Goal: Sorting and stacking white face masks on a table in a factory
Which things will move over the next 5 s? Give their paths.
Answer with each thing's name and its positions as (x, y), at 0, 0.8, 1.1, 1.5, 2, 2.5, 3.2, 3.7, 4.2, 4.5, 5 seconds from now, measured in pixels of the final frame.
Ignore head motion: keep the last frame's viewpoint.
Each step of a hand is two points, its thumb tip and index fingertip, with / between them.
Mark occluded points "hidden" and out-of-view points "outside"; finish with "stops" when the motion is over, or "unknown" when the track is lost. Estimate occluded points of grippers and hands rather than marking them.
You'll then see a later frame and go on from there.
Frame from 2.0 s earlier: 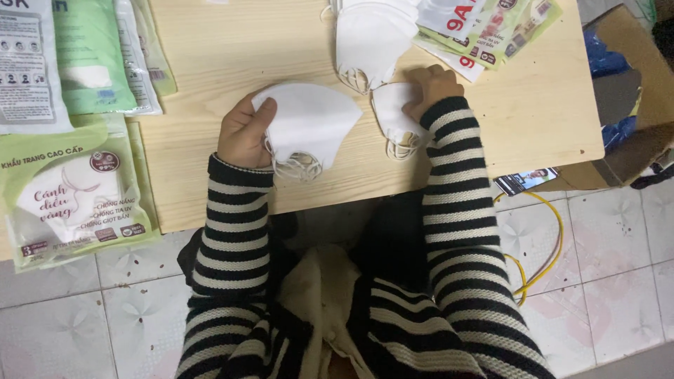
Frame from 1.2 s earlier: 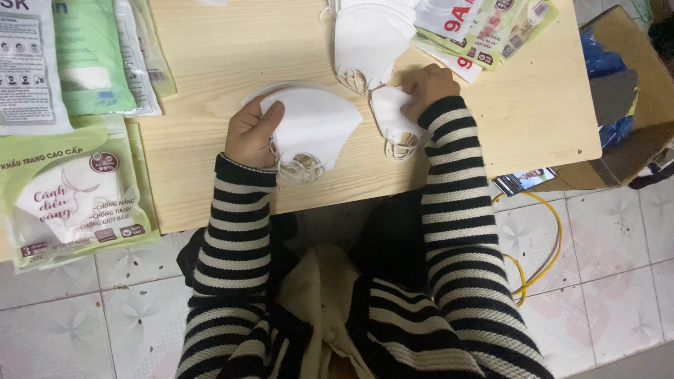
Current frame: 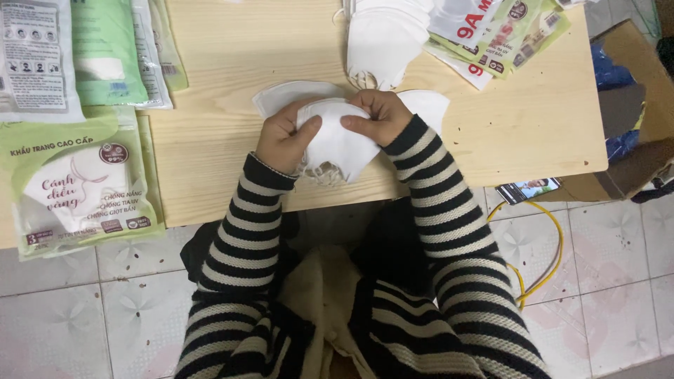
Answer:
stack of white face masks: (329, 139) (320, 124) (316, 124) (310, 133) (314, 136) (307, 125) (328, 130) (314, 125) (315, 120) (316, 128) (320, 128)
white face mask: (423, 107) (404, 118) (400, 116) (351, 138) (329, 129) (357, 118) (333, 127) hidden hidden hidden hidden
white face mask: hidden hidden hidden hidden (432, 107) (432, 107) (432, 107) (404, 115) (408, 99) (348, 123) (324, 123)
left hand: (320, 115)/(322, 97) (288, 107)/(295, 93) (292, 107)/(296, 92) (302, 104)/(316, 103) (294, 100)/(310, 112) (281, 102)/(286, 96) (304, 104)/(313, 102) (284, 98)/(288, 90) (288, 95)/(294, 89) (299, 102)/(310, 87) (304, 102)/(312, 92)
right hand: (342, 121)/(347, 114) (418, 101)/(423, 92) (411, 99)/(419, 88) (362, 110)/(368, 96) (341, 104)/(351, 98) (373, 91)/(382, 93) (361, 99)/(367, 92) (417, 114)/(423, 99) (406, 101)/(416, 83) (352, 125)/(353, 102) (333, 128)/(340, 105)

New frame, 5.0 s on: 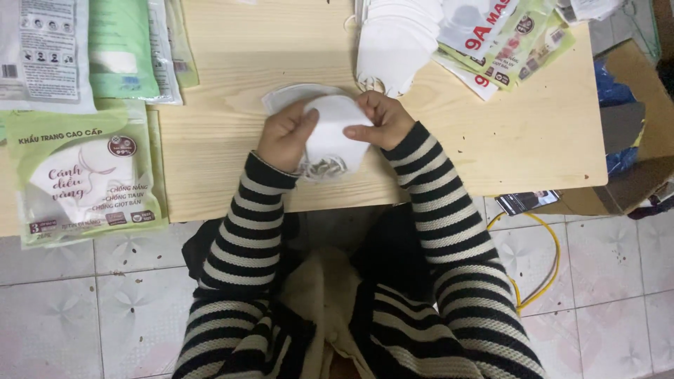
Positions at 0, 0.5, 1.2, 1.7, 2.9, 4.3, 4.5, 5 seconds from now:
stack of white face masks: (330, 133) (202, 86) (183, 90) (235, 77) (308, 114) (236, 87) (230, 87) (281, 106)
white face mask: hidden hidden outside outside (311, 106) hidden hidden hidden
white face mask: hidden (313, 128) (313, 128) (313, 128) hidden (313, 102) (313, 115) (328, 135)
left hand: (317, 107)/(325, 96) (158, 84)/(186, 56) (140, 80)/(160, 62) (183, 77)/(192, 53) (270, 90)/(277, 67) (182, 79)/(186, 55) (185, 78)/(185, 55) (266, 95)/(275, 77)
right hand: (343, 133)/(350, 111) (347, 102)/(352, 96) outside outside (345, 92)/(351, 83) (321, 113)/(324, 92) (329, 94)/(328, 89) (331, 102)/(339, 95)

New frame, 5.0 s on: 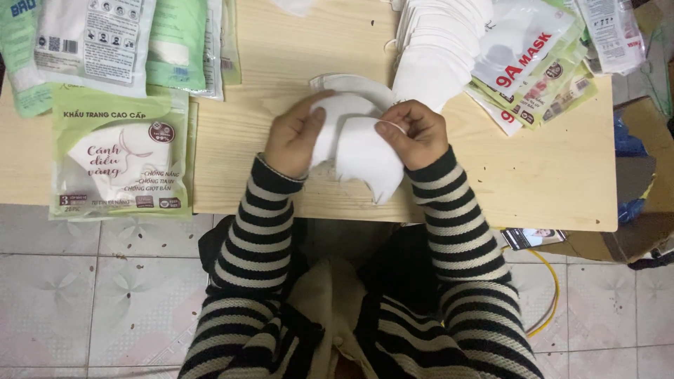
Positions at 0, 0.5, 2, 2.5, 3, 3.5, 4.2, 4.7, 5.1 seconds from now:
stack of white face masks: (333, 121) (355, 151) (334, 127) (351, 142) (292, 96) (292, 97) (342, 130) (353, 141) (359, 143)
white face mask: hidden hidden hidden hidden (353, 122) (352, 123) (358, 143) stops
left hand: (321, 109)/(332, 93) (345, 124)/(359, 111) (317, 106)/(327, 91) (335, 115)/(343, 101) (236, 81)/(252, 66) (240, 82)/(250, 64) (323, 106)/(332, 94) (334, 110)/(349, 103) (344, 116)/(349, 94)
right hand: (378, 124)/(386, 118) (373, 120)/(380, 116) (376, 128)/(381, 120) (374, 122)/(379, 119) (362, 129)/(370, 92) (360, 129)/(368, 97) (384, 118)/(386, 112) (379, 114)/(383, 114) (380, 112)/(385, 112)

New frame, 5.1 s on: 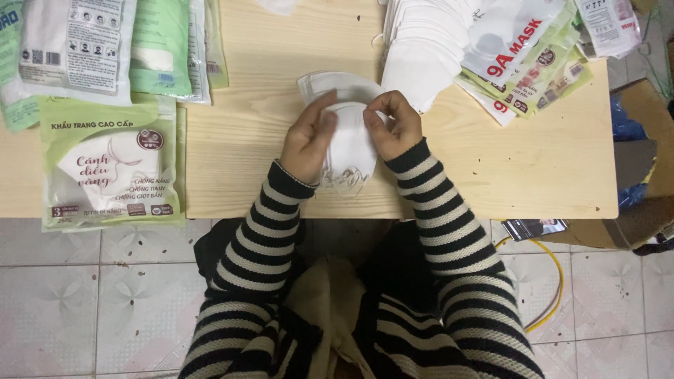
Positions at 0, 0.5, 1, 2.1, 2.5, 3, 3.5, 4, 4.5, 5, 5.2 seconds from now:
stack of white face masks: (348, 141) (274, 96) (271, 97) (262, 97) (266, 99) (269, 101) (317, 130) (324, 126) (274, 102) stops
white face mask: hidden hidden hidden (342, 117) (339, 117) (339, 121) (344, 132) (330, 125) hidden hidden hidden
left hand: (330, 115)/(335, 93) (241, 96)/(239, 76) (249, 92)/(247, 76) (228, 92)/(233, 86) (231, 87)/(241, 84) (239, 90)/(244, 83) (311, 111)/(319, 121) (309, 109)/(311, 111) (238, 92)/(250, 87) (241, 93)/(253, 88) (234, 94)/(246, 92)
right hand: (368, 109)/(373, 108) (348, 124)/(361, 94) (354, 118)/(362, 104) (353, 119)/(365, 94) (348, 129)/(363, 89) (356, 120)/(363, 109) (356, 135)/(361, 110) (352, 120)/(362, 104) (351, 124)/(365, 86) (354, 125)/(365, 87) (358, 110)/(362, 104)

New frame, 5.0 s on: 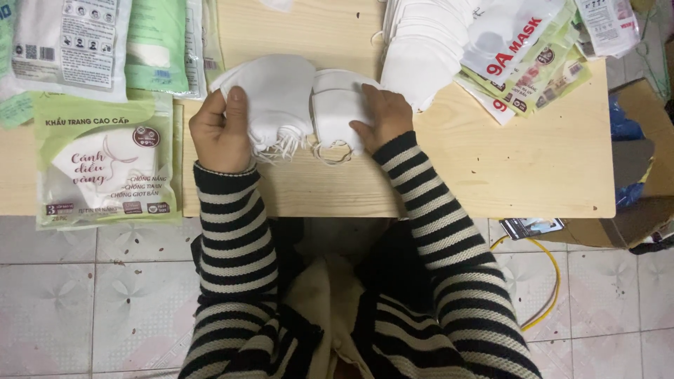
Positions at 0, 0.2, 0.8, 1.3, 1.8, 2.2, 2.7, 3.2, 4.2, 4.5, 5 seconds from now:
stack of white face masks: (274, 99) (270, 99) (268, 102) (330, 134) (266, 91) (264, 90) (332, 120) (337, 130) (287, 94) (263, 86) (319, 112)
white face mask: (339, 116) (338, 118) (362, 117) (341, 131) hidden hidden hidden hidden hidden hidden hidden
white face mask: hidden hidden hidden hidden (339, 114) (343, 114) (361, 123) (342, 128) hidden hidden hidden
white face mask: hidden hidden hidden hidden hidden hidden hidden hidden (317, 111) (347, 95) (335, 130)
left hand: (239, 90)/(251, 86) (233, 91)/(245, 89) (242, 90)/(250, 85) (306, 113)/(314, 117) (222, 86)/(225, 70) (228, 88)/(228, 74) (308, 109)/(319, 98) (320, 101)/(322, 96) (250, 85)/(257, 75) (226, 87)/(228, 103) (294, 101)/(297, 86)
right hand: (353, 124)/(365, 85) (358, 108)/(361, 102) (380, 109)/(383, 101) (360, 124)/(362, 115) (349, 122)/(357, 82) (366, 105)/(371, 98) (384, 104)/(386, 98) (362, 104)/(360, 105) (329, 129)/(339, 111) (360, 101)/(370, 81) (347, 128)/(348, 104)

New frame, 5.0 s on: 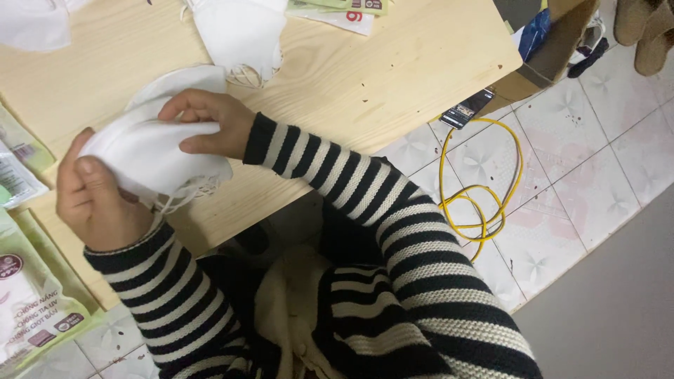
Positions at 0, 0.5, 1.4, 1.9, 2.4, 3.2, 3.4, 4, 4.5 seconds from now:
stack of white face masks: (135, 149) (129, 146) (84, 152) (78, 151) (132, 154) (88, 155) (78, 154) (15, 179) (154, 158)
white face mask: hidden hidden (176, 131) (179, 137) (168, 147) hidden hidden hidden hidden
white face mask: hidden hidden hidden hidden hidden (175, 136) (177, 134) (163, 149) (165, 142)
left hand: (83, 161)/(89, 138) (69, 162)/(83, 143) (18, 181)/(23, 164) (8, 183)/(13, 163) (77, 162)/(83, 141) (31, 176)/(27, 156) (18, 182)/(9, 164) outside (72, 161)/(73, 139)
right hand: (179, 147)/(165, 121) (179, 149)/(165, 117) (196, 151)/(172, 99) (191, 107)/(183, 110) (178, 131)/(183, 123) (184, 135)/(177, 103) (196, 145)/(179, 100) (179, 129)/(181, 115) (199, 106)/(203, 97)

